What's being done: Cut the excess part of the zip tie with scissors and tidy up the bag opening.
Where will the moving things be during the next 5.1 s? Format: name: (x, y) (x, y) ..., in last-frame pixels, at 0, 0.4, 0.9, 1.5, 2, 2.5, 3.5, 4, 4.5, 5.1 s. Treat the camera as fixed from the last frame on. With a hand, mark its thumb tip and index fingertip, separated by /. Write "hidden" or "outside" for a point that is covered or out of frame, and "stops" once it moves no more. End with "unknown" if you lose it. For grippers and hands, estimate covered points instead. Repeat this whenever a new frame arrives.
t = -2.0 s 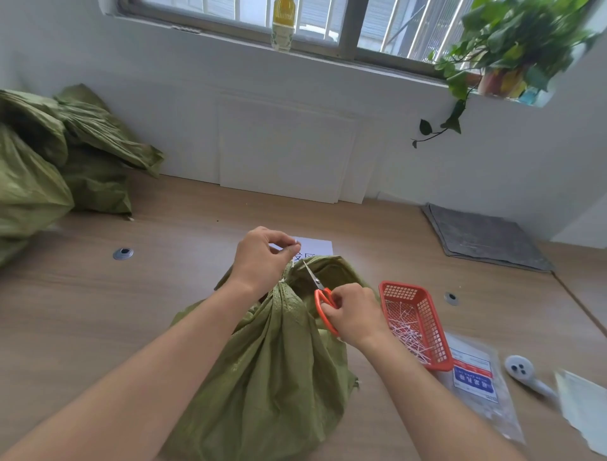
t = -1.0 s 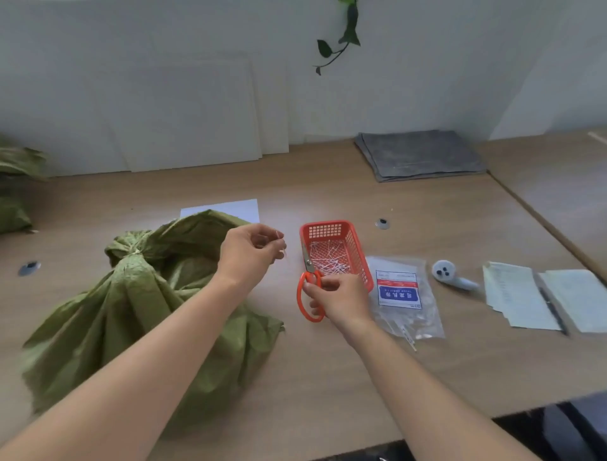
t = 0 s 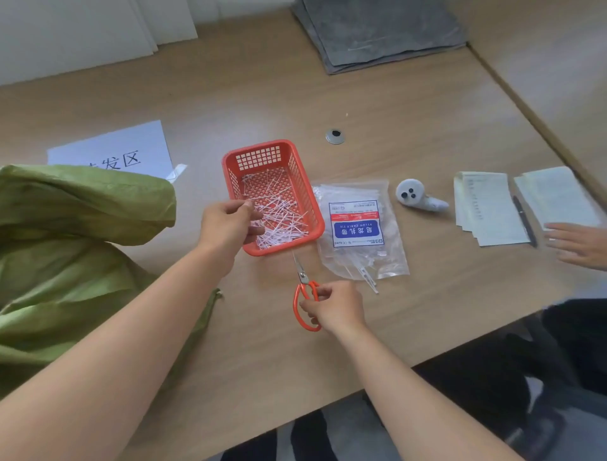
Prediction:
green woven bag: (62, 280) (62, 280) (62, 280) (62, 280) (62, 280) (24, 363) outside outside outside outside
orange-handled scissors: (304, 293) (302, 302) (306, 293) hidden hidden outside hidden hidden hidden hidden
left hand: (246, 201)/(252, 205) (233, 226)/(244, 226) (232, 254)/(241, 254) (90, 265)/(127, 264) outside outside outside outside outside outside
right hand: (301, 305)/(306, 306) (302, 301)/(301, 309) (304, 297)/(301, 306) (195, 269)/(207, 266) outside/(25, 280) outside outside outside outside outside

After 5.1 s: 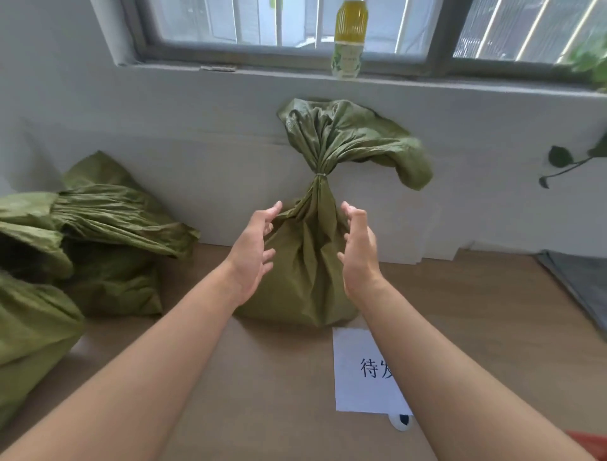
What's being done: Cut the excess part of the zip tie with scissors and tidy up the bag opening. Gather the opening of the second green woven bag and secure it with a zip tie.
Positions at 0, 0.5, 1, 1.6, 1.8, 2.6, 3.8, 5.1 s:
green woven bag: (28, 304) (28, 304) (28, 304) (28, 304) (28, 304) (28, 304) (7, 374) outside
left hand: (276, 207)/(282, 201) (264, 276)/(286, 226) unknown
right hand: (348, 206)/(343, 202) (418, 276)/(381, 236) unknown

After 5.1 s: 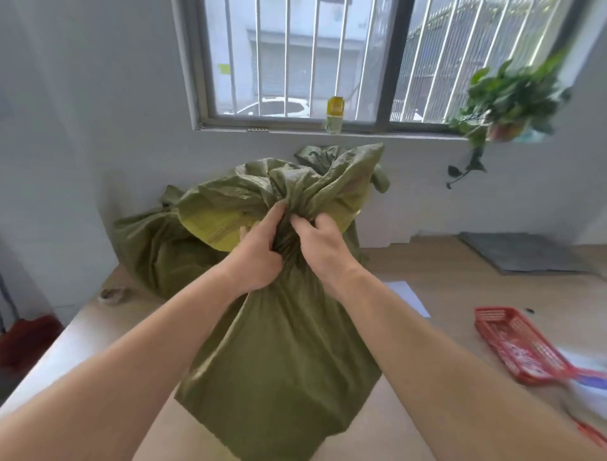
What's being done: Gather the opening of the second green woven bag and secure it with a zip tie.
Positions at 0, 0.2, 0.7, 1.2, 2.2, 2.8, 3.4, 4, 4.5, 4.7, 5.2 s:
green woven bag: (283, 333) (348, 323) (481, 315) (483, 328) (475, 322) (491, 302) (486, 326) (486, 332) (490, 328) (488, 328) (503, 340)
left hand: (272, 262)/(283, 203) (349, 250)/(345, 188) (438, 214)/(437, 160) (449, 254)/(412, 279) (423, 256)/(404, 245) (459, 263)/(421, 247) (410, 246)/(408, 246) (444, 255)/(443, 254) (448, 256)/(448, 260) (447, 263)/(448, 262) (510, 274)/(480, 274)
right hand: (291, 215)/(288, 212) (363, 214)/(353, 203) (532, 176)/(512, 158) (533, 222)/(550, 199) (545, 239)/(530, 254) (568, 246)/(536, 236) (564, 244)/(547, 234) (545, 235)/(529, 237) (547, 246)/(539, 238) (542, 245)/(540, 238) (534, 262)/(538, 231)

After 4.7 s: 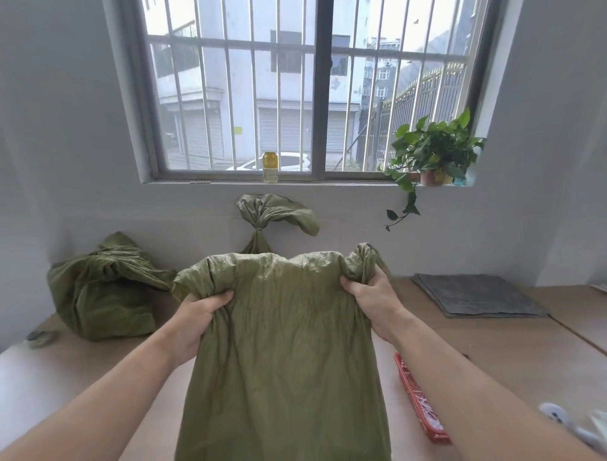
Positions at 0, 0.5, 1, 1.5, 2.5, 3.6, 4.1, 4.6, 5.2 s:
green woven bag: (285, 361) (286, 373) (291, 375) (293, 379) (312, 379) (305, 383) (300, 391) (306, 396) (330, 417)
left hand: (233, 294)/(241, 294) (264, 303)/(265, 305) (266, 306)/(271, 309) (277, 320)/(287, 323) (337, 336)/(337, 316) unknown
right hand: (340, 278)/(341, 271) (318, 293)/(336, 265) (326, 288)/(352, 254) (302, 302)/(327, 260) (268, 315)/(308, 245) (271, 304)/(306, 277) (272, 269)/(298, 236) (292, 260)/(294, 272) (355, 273)/(354, 278)

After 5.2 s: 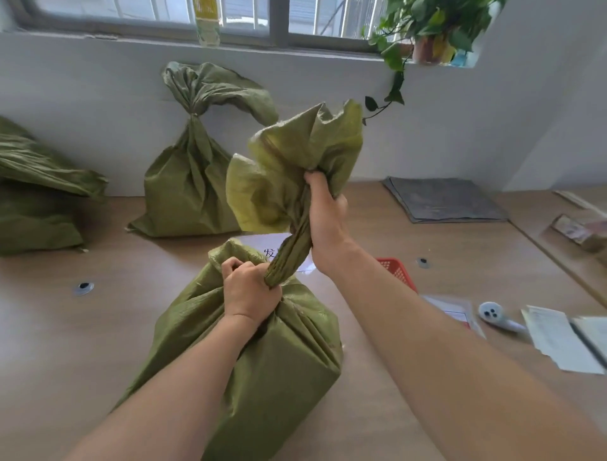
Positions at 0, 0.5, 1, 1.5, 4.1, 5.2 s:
green woven bag: (261, 356) (280, 373) (299, 374) (364, 389) (299, 322) (291, 318)
left hand: (269, 283)/(268, 290) (303, 291)/(296, 305) (334, 309)/(333, 316) (425, 353)/(430, 355) (300, 265)/(295, 266) (292, 251)/(277, 239)
right hand: (303, 176)/(301, 184) (361, 225)/(361, 237) (416, 303)/(400, 307) (478, 374)/(467, 380) (343, 214)/(335, 213) (308, 257)/(304, 249)

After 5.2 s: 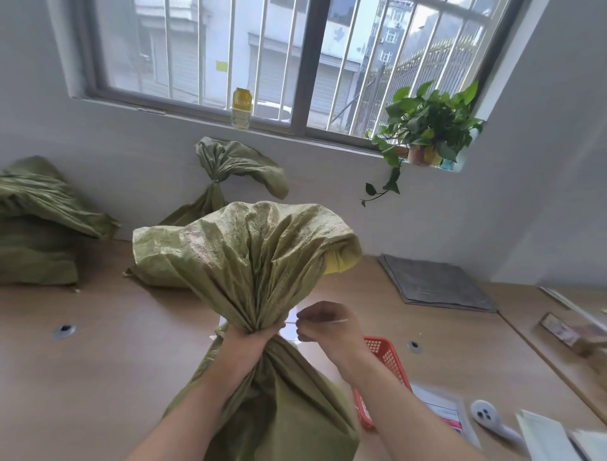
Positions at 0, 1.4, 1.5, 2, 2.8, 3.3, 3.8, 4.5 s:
white zip tie: (318, 322) hidden hidden (293, 314) (285, 304) stops
left hand: (289, 323)/(276, 309) (269, 320)/(278, 315) (266, 318)/(272, 316) (293, 320)/(286, 316) (289, 313)/(283, 312) (284, 303)/(282, 298) stops
right hand: (304, 331)/(301, 323) (292, 290)/(305, 300) (288, 292)/(301, 297) (289, 293)/(304, 296) (289, 290)/(298, 298) (296, 303)/(295, 301) (296, 300)/(293, 298) (289, 305)/(288, 307)

